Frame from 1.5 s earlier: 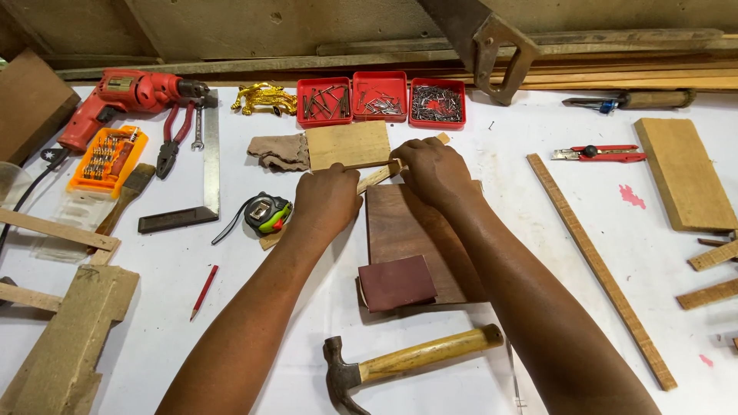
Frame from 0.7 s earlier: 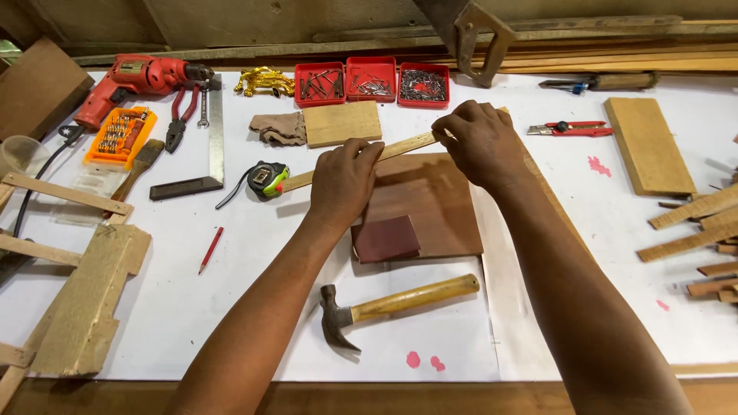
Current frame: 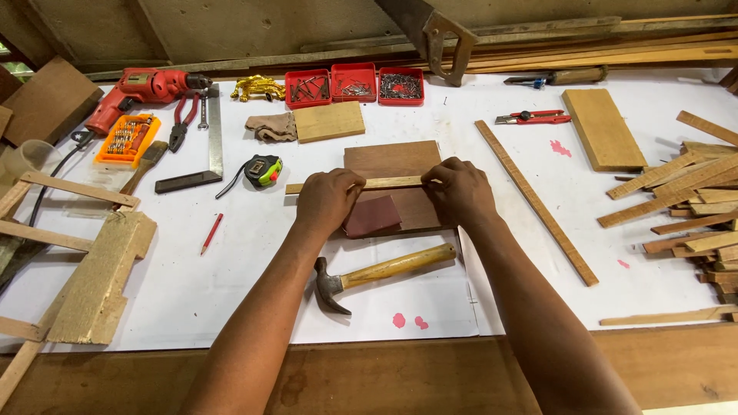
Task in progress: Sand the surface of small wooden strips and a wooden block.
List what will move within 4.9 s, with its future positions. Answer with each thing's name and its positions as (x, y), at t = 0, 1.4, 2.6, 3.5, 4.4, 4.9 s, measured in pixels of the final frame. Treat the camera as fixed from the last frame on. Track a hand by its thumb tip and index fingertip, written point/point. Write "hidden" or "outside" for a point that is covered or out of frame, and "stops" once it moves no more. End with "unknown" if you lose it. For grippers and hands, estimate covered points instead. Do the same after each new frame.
thin light wooden strip: (386, 182) (388, 182) (359, 189) (357, 188) (361, 185) (372, 184)
folded maroon sandpaper: (372, 216) (385, 180) (426, 163) (424, 160) (430, 156) (365, 180)
left hand: (360, 187)/(359, 184) (366, 192)/(365, 171) (339, 203)/(336, 196) (336, 202)/(333, 195) (329, 203)/(331, 195) (341, 199)/(343, 193)
right hand: (426, 186)/(427, 180) (391, 199)/(388, 181) (429, 193)/(428, 164) (432, 195)/(428, 161) (443, 194)/(434, 161) (359, 200)/(365, 187)

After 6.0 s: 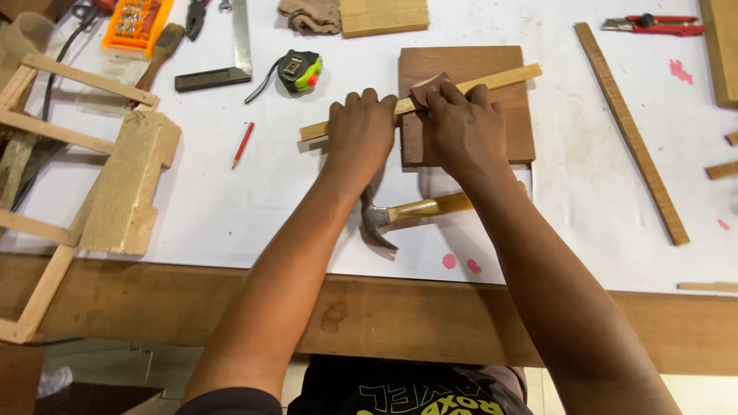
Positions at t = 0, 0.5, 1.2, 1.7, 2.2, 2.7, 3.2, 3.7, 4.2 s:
folded maroon sandpaper: (431, 92) (501, 73) (485, 77) (430, 93) (491, 73) (438, 91) (492, 75) (438, 89) (490, 77)
right hand: (423, 113)/(432, 100) (497, 90)/(495, 79) (486, 102)/(486, 88) (424, 119)/(430, 94) (491, 91)/(490, 72) (431, 112)/(440, 90) (492, 93)/(491, 78) (436, 110)/(441, 89) (486, 99)/(493, 81)

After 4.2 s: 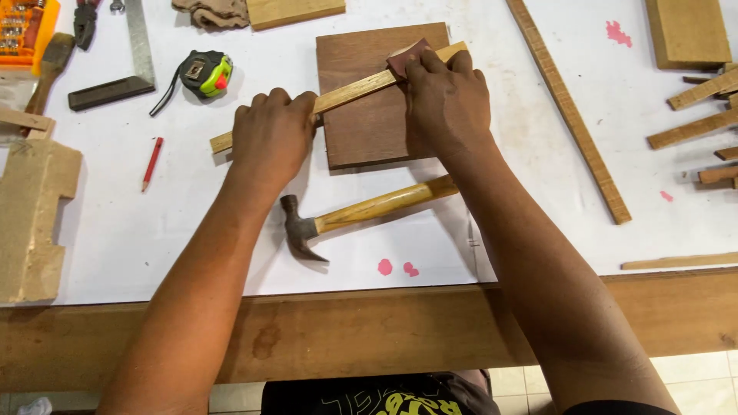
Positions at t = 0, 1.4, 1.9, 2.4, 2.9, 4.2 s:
thin light wooden strip: (340, 96) (347, 95) (345, 94) (349, 96) (347, 93) (358, 95)
folded maroon sandpaper: (409, 60) (386, 73) (407, 61) (366, 83) (421, 54) (402, 107)
left hand: (312, 117)/(310, 102) (315, 117)/(318, 102) (315, 116)/(315, 97) (316, 117)/(321, 101) (316, 114)/(316, 99) (407, 135)/(393, 78)
right hand: (408, 84)/(414, 64) (383, 94)/(389, 74) (403, 81)/(409, 70) (362, 109)/(369, 85) (417, 74)/(422, 57) (429, 106)/(428, 94)

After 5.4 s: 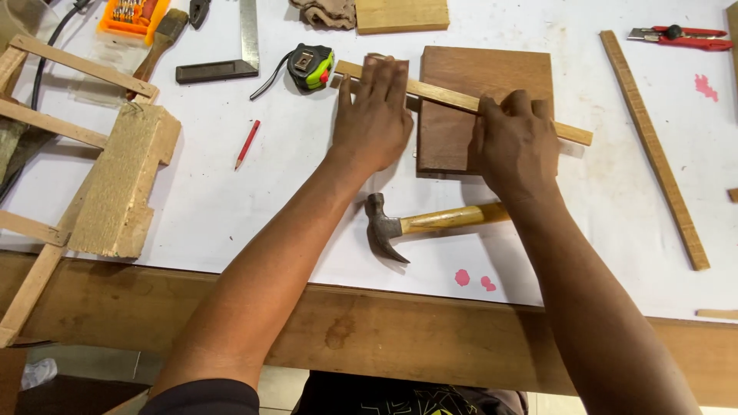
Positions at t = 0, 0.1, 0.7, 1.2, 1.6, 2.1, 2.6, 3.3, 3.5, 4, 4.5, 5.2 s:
thin light wooden strip: (461, 101) (459, 101) (462, 100) (461, 100) (461, 100) (468, 100) (456, 101) (472, 105) (459, 101) (477, 104) (461, 100) (477, 102)
folded maroon sandpaper: (381, 65) (396, 69) (451, 93) (360, 69) (440, 95) (349, 71) (454, 104) (364, 71) (433, 90) (365, 72) (449, 98) (361, 69)
left hand: (402, 105)/(395, 58) (423, 115)/(410, 67) (455, 139)/(459, 92) (378, 111)/(367, 64) (448, 131)/(446, 93) (350, 102)/(357, 70) (452, 130)/(467, 105) (365, 97)/(374, 66) (428, 120)/(444, 90) (365, 103)/(378, 73) (446, 126)/(461, 98) (366, 97)/(375, 64)
right hand: (481, 117)/(483, 102) (484, 115)/(489, 98) (487, 126)/(485, 110) (490, 129)/(489, 109) (483, 124)/(484, 117) (497, 131)/(492, 108) (483, 124)/(481, 109) (496, 136)/(493, 110) (487, 127)/(486, 108) (499, 137)/(497, 111) (486, 124)/(485, 115) (502, 138)/(499, 110)

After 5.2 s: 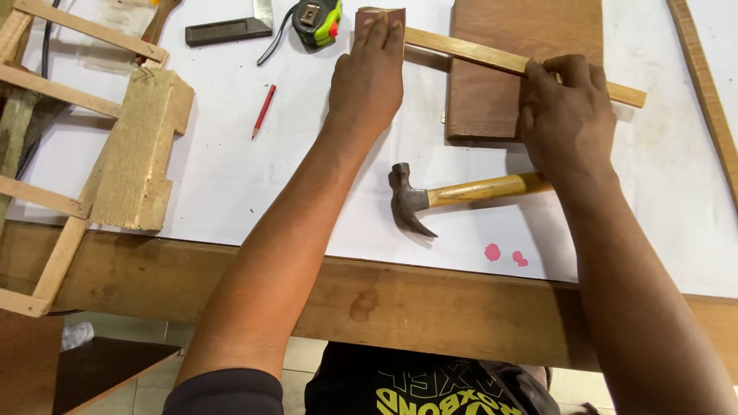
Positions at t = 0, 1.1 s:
folded maroon sandpaper: (379, 27) (410, 40)
left hand: (384, 60)/(394, 21) (406, 70)/(418, 31)

